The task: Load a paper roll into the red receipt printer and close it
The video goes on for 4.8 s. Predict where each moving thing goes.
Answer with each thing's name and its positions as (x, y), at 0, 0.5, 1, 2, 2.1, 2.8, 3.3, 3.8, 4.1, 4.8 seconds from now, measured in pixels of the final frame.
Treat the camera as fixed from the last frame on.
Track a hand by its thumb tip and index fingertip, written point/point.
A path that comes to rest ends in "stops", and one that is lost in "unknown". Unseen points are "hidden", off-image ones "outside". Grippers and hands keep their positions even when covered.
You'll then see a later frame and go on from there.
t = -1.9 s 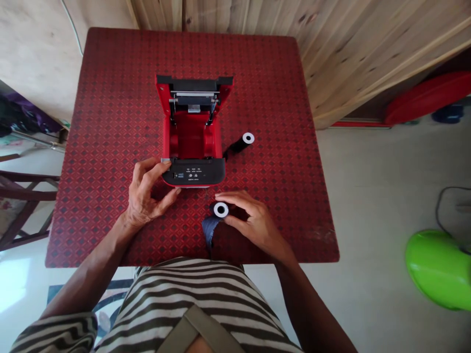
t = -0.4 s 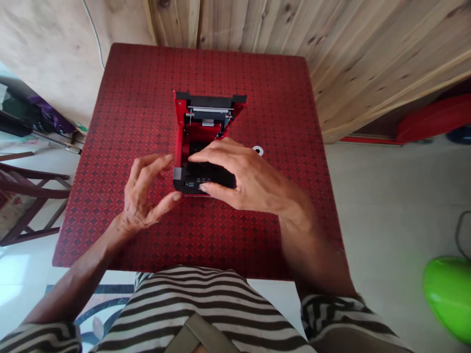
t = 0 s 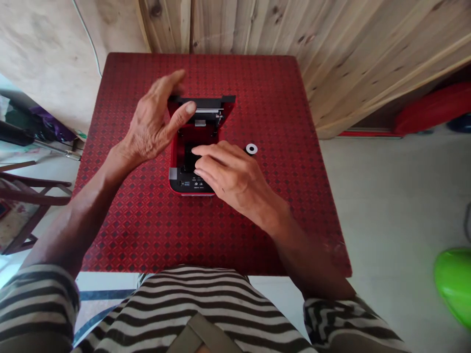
black and red receipt printer lid: (202, 108) (200, 142) (200, 142) (201, 108) stops
dark paper roll with white end: (194, 157) (194, 157) (194, 157) (194, 157) (194, 157) (194, 157) (194, 157) (195, 155) (196, 153) (225, 215)
left hand: (193, 115)/(187, 77) (188, 187)/(195, 150) (192, 204)/(196, 156) (183, 202)/(173, 170) (184, 202)/(176, 176) (184, 197)/(175, 173) stops
right hand: (201, 167)/(194, 173) (200, 177)/(192, 180) (200, 176)/(191, 180) (230, 187)/(221, 182) (241, 188)/(236, 181) (223, 190)/(219, 186) (223, 191)/(219, 185) (194, 147)/(190, 154) (189, 149)/(188, 155) (227, 221)/(222, 210)

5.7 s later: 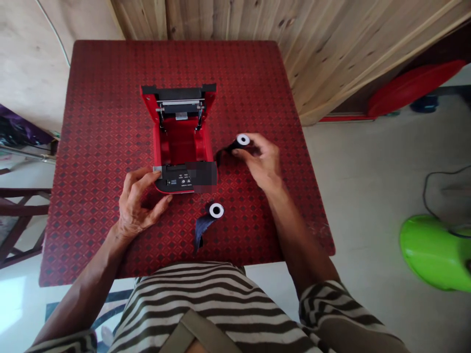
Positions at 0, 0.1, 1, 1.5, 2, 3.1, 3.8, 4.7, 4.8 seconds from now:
black and red receipt printer lid: (179, 101) (179, 101) (179, 101) (179, 101) (179, 101) (183, 137) (183, 140) (184, 132) (180, 101)
dark paper roll with white end: (238, 143) (285, 146) (184, 151) (181, 153) stops
left hand: (171, 195)/(159, 173) (172, 196)/(159, 173) (171, 199)/(160, 173) (171, 198)/(159, 172) (161, 152)/(140, 98) (183, 211)/(183, 154) (175, 194)/(161, 173) stops
right hand: (233, 150)/(237, 139) (277, 153)/(263, 138) (183, 149)/(176, 149) (174, 157)/(168, 154) (185, 166)/(177, 165) (193, 175)/(184, 173) (211, 157)/(208, 167) stops

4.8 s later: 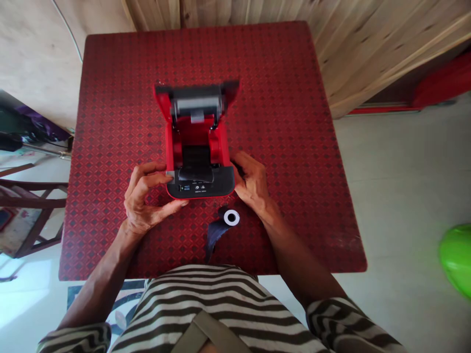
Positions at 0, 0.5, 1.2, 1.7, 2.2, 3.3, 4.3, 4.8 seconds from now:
dark paper roll with white end: (230, 217) (230, 217) (230, 217) (230, 217) (228, 216) (191, 152) (193, 160) (193, 160)
dark paper roll with white end: (196, 157) (193, 153) (250, 132) (257, 133) stops
left hand: (188, 200)/(170, 178) (187, 201)/(174, 179) (185, 198)/(175, 178) (186, 199)/(176, 177) (187, 199)/(178, 178) (187, 200)/(177, 178) (185, 202)/(175, 178) (186, 124)/(168, 55)
right hand: (225, 162)/(220, 170) (194, 155)/(190, 156) (241, 142)/(244, 127) (250, 139)/(259, 128) (231, 223)/(228, 205) (207, 149)/(192, 157) (207, 173)/(179, 165) (205, 166)/(196, 175)

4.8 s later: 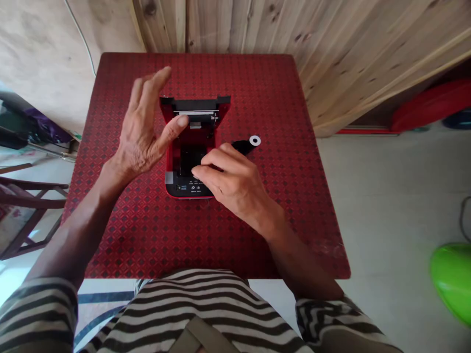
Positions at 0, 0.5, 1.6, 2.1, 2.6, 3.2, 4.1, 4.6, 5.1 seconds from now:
black and red receipt printer lid: (195, 111) (196, 144) (196, 145) (196, 145) (196, 145) (196, 143) (194, 112) stops
dark paper roll with white end: (192, 160) hidden hidden hidden hidden hidden (190, 155) (212, 194) (216, 216)
left hand: (188, 130)/(176, 75) (189, 205)/(194, 160) (183, 198)/(175, 178) (181, 198)/(172, 177) stops
right hand: (202, 169)/(193, 177) (207, 181)/(195, 180) (223, 194)/(213, 181) (222, 196)/(212, 182) (223, 194)/(214, 182) (223, 193)/(214, 183) (191, 152)/(188, 156) (207, 200)/(200, 185) (215, 227)/(211, 209)

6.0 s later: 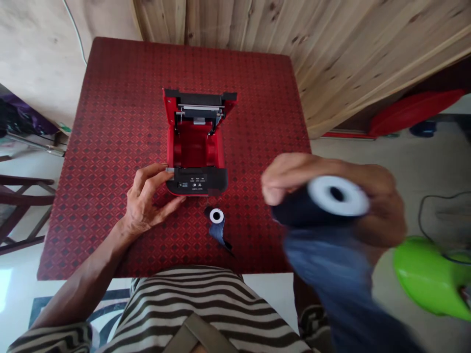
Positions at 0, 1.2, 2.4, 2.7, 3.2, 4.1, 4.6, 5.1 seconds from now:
black and red receipt printer lid: (200, 105) (200, 105) (199, 139) (199, 140) (199, 141) (200, 106) stops
dark paper roll with white end: (324, 201) (194, 158) hidden hidden hidden hidden hidden (195, 156)
left hand: (184, 196)/(173, 173) (183, 198)/(173, 174) (188, 200)/(195, 154) (191, 208)/(194, 157) (191, 201)/(189, 159) (180, 195)/(173, 173) stops
right hand: (259, 203)/(237, 179) (194, 160)/(182, 156) (202, 178)/(195, 179) (203, 180)/(192, 182) (238, 168)/(230, 167) (218, 172)/(215, 173) (219, 172)/(215, 173) (227, 168)/(220, 167)

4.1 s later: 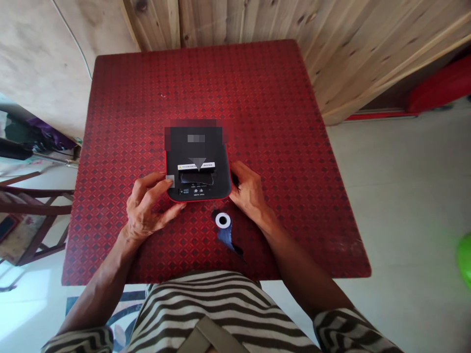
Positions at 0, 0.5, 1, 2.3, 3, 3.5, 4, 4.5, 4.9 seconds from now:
dark paper roll with white end: (222, 220) (222, 220) (222, 220) (222, 220) (222, 220) (220, 185) (194, 158) (189, 166) (189, 166)
dark paper roll with white end: hidden hidden (194, 162) (255, 136) (250, 140) stops
left hand: (183, 202)/(172, 182) (185, 202)/(171, 181) (185, 201)/(171, 180) (184, 201)/(173, 179) (186, 203)/(174, 179) (184, 203)/(174, 179) (184, 204)/(174, 179) (184, 203)/(174, 179) (177, 196)/(160, 151)
right hand: (222, 174)/(219, 176) (223, 175)/(219, 176) (231, 171)/(223, 170) (252, 138)/(257, 132) (235, 222)/(222, 206) (221, 197)/(201, 181) (200, 154)/(194, 160) (193, 166)/(176, 161) (190, 173)/(189, 178)

